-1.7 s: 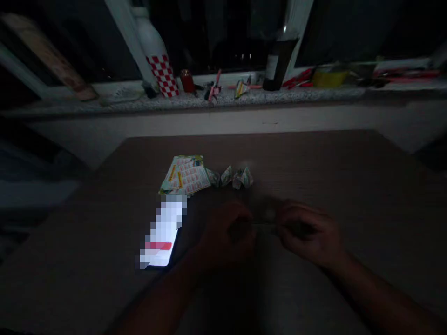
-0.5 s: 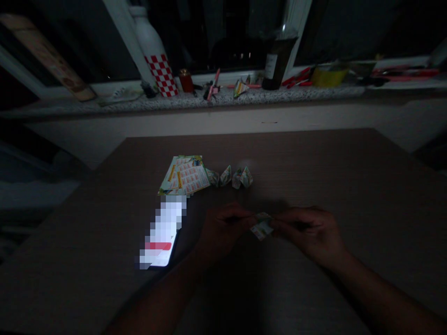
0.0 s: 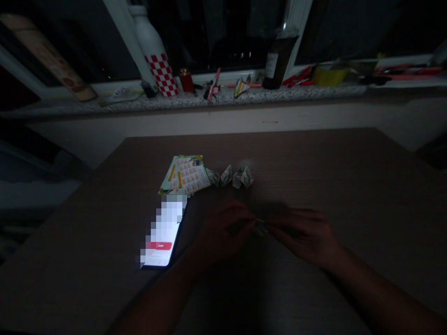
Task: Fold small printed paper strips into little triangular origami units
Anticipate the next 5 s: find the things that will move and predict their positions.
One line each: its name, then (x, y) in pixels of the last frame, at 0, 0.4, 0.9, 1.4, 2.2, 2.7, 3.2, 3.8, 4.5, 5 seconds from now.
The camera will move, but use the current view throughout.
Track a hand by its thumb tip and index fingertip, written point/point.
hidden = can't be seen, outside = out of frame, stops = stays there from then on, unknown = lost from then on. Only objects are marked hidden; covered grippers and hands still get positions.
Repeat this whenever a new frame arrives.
small folded printed paper: (261, 226) (268, 232) (278, 239) (269, 234) (266, 217) (267, 222) (265, 222) (262, 232) (266, 233) (274, 238)
left hand: (253, 223)/(255, 221) (263, 236)/(264, 236) (266, 240)/(268, 242) (260, 235)/(260, 238) (251, 228)/(256, 210) (256, 228)/(257, 226) (257, 229)/(257, 226) (255, 225)/(256, 227) (260, 236)/(260, 242) (261, 243)/(260, 250)
right hand: (271, 228)/(266, 228) (270, 236)/(268, 238) (270, 238)/(272, 242) (282, 231)/(283, 235) (272, 212)/(273, 203) (272, 207)/(273, 213) (270, 224)/(269, 220) (269, 226)/(270, 228) (268, 234)/(266, 235) (270, 240)/(270, 242)

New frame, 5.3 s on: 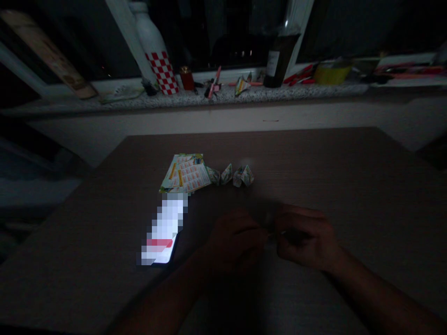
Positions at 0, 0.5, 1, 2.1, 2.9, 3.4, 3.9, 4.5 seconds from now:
small folded printed paper: (271, 237) (262, 221) (263, 217) (265, 224) (265, 235) (265, 237) (265, 231) (271, 229)
left hand: (262, 242)/(268, 245) (248, 219)/(250, 218) (260, 223)/(261, 217) (262, 226)/(261, 217) (257, 228)/(261, 234) (255, 228)/(259, 234) (258, 226)/(256, 220) (262, 235)/(267, 230)
right hand: (278, 235)/(278, 238) (274, 224)/(273, 219) (271, 220)/(269, 207) (274, 219)/(273, 221) (272, 226)/(271, 229) (271, 227)/(271, 230) (273, 222)/(273, 223) (276, 231)/(273, 232)

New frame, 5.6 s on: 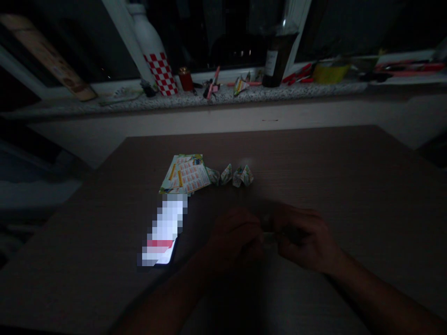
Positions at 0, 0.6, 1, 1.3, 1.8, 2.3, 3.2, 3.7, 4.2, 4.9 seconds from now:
small folded printed paper: (269, 236) (267, 226) (262, 223) (261, 224) stops
left hand: (263, 239)/(263, 242) (253, 229)/(249, 232) (253, 236)/(255, 226) (254, 234)/(257, 225) (252, 231)/(252, 224) (250, 222)/(248, 222) (249, 218)/(244, 216) stops
right hand: (278, 234)/(279, 238) (270, 214)/(270, 217) (271, 217)/(264, 214) (269, 231)/(262, 227) (267, 230)/(261, 228) (268, 221)/(266, 224) (262, 215)/(268, 221) (258, 219)/(268, 225) (258, 218)/(267, 224) (266, 219)/(272, 226)

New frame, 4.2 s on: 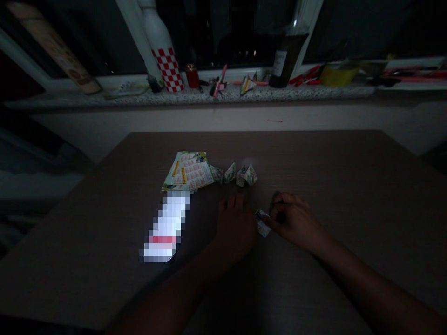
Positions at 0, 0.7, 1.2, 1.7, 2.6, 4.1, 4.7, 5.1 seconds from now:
small folded printed paper: (263, 223) (263, 223) (263, 219) (271, 216) (268, 215) (273, 217) (279, 217) (279, 217)
left hand: (254, 217)/(249, 213) (254, 217)/(248, 213) (255, 214)/(252, 212) (259, 212)/(260, 210) (270, 219)/(264, 226) (268, 217)/(268, 222) (270, 219)/(268, 223) (266, 219)/(264, 221)
right hand: (264, 217)/(273, 223) (272, 218)/(278, 225) (267, 221)/(262, 211) (276, 209)/(279, 201) (274, 216)/(279, 205) (276, 218)/(281, 198) (276, 220)/(284, 209) (279, 220)/(291, 211)

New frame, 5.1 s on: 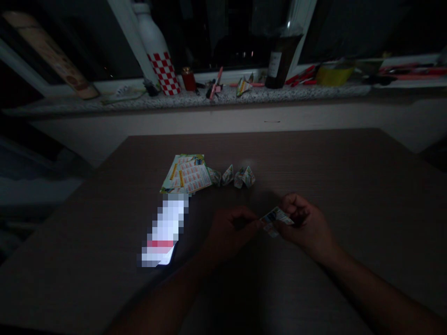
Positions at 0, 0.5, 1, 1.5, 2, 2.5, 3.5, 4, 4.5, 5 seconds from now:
small folded printed paper: (275, 221) (278, 221) (271, 218) (262, 219) (259, 222) stops
left hand: (261, 224)/(260, 225) (265, 227)/(265, 231) (260, 223)/(259, 220) (260, 220)/(257, 225) (252, 219)/(246, 213) (253, 221)/(256, 217) stops
right hand: (274, 224)/(286, 215) (268, 227)/(274, 202) (272, 221)/(278, 198) (267, 218)/(269, 199) (263, 220)/(261, 217) (260, 218)/(266, 223) (267, 221)/(269, 225) (262, 221)/(263, 224) (273, 217)/(274, 222) (268, 216)/(273, 223)

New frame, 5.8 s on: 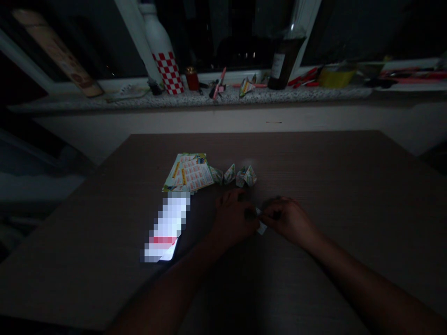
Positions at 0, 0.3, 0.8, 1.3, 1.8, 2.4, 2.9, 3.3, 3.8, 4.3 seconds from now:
left hand: (257, 222)/(255, 213) (258, 221)/(256, 215) (259, 219)/(255, 218) (249, 219)/(247, 219) (246, 219)/(245, 218) (245, 220)/(245, 215) (257, 220)/(253, 215) (262, 218)/(253, 218) (256, 218)/(251, 218) (259, 219)/(252, 217)
right hand: (261, 216)/(266, 223) (261, 216)/(266, 223) (263, 217)/(266, 223) (262, 217)/(266, 223) (262, 216)/(267, 221) (262, 216)/(259, 218) (264, 216)/(258, 219) (265, 217)/(258, 221) stops

